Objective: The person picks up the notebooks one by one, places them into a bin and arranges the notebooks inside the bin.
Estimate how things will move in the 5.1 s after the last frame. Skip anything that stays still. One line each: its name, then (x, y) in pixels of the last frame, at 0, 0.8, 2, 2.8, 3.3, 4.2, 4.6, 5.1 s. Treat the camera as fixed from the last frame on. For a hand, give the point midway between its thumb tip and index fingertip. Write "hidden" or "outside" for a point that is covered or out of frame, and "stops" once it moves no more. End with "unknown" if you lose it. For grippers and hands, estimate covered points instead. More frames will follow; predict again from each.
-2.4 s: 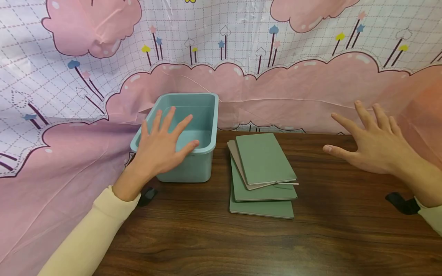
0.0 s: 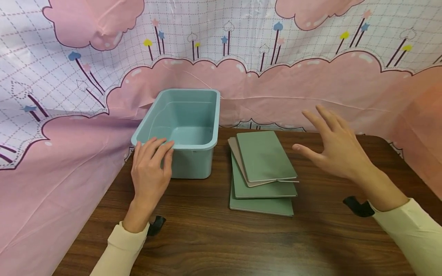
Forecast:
right hand: (301, 130) (277, 137) (248, 160) (246, 166) stops

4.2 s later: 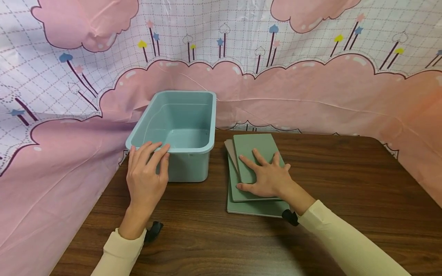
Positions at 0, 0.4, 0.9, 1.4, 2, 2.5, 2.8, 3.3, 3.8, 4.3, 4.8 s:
small green notebook: (260, 158) (260, 158) (260, 158) (260, 158) (260, 157) (260, 157) (260, 157) (260, 156) (260, 155) (259, 154) (262, 141)
right hand: (242, 168) (241, 169) (241, 170) (241, 170) (244, 170) (245, 170) (243, 168) (243, 166) (243, 165) (244, 163) (261, 142)

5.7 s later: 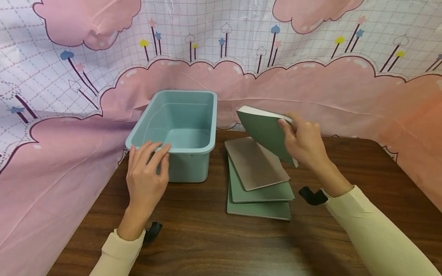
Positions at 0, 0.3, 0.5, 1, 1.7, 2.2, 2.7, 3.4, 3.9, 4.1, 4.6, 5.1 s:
small green notebook: (268, 133) (269, 125) (273, 115) (273, 111) (265, 107) (255, 104) (235, 103) (224, 101) (216, 101) (216, 101) (212, 104) (210, 113)
right hand: (280, 121) (285, 112) (291, 103) (292, 94) (287, 92) (277, 90) (256, 91) (246, 89) (235, 91) (236, 92) (234, 100) (228, 116)

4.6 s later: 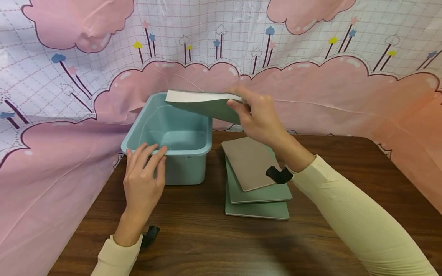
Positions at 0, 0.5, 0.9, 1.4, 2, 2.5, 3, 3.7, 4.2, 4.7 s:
small green notebook: (207, 105) (205, 115) (209, 118) (209, 119) (207, 121) (202, 125) (201, 134) stops
right hand: (229, 101) (224, 117) (225, 126) (225, 131) (222, 132) (222, 132) (221, 131) (223, 131) (228, 140) (234, 152)

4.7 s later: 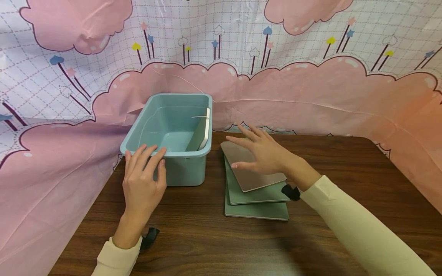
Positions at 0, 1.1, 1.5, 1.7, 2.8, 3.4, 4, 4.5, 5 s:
right hand: (232, 152) (232, 178) (232, 179) unknown

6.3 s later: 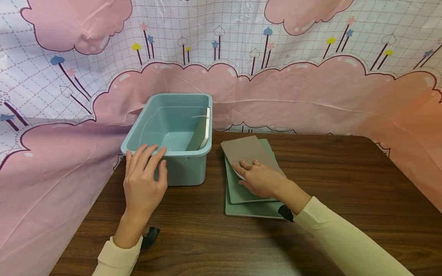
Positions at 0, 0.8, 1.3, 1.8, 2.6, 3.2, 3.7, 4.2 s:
brown notebook: (252, 159) (251, 158) (252, 153) (262, 150) (268, 143) (273, 142) stops
right hand: (239, 173) (239, 170) (246, 158) (264, 143) (281, 136) (287, 135) stops

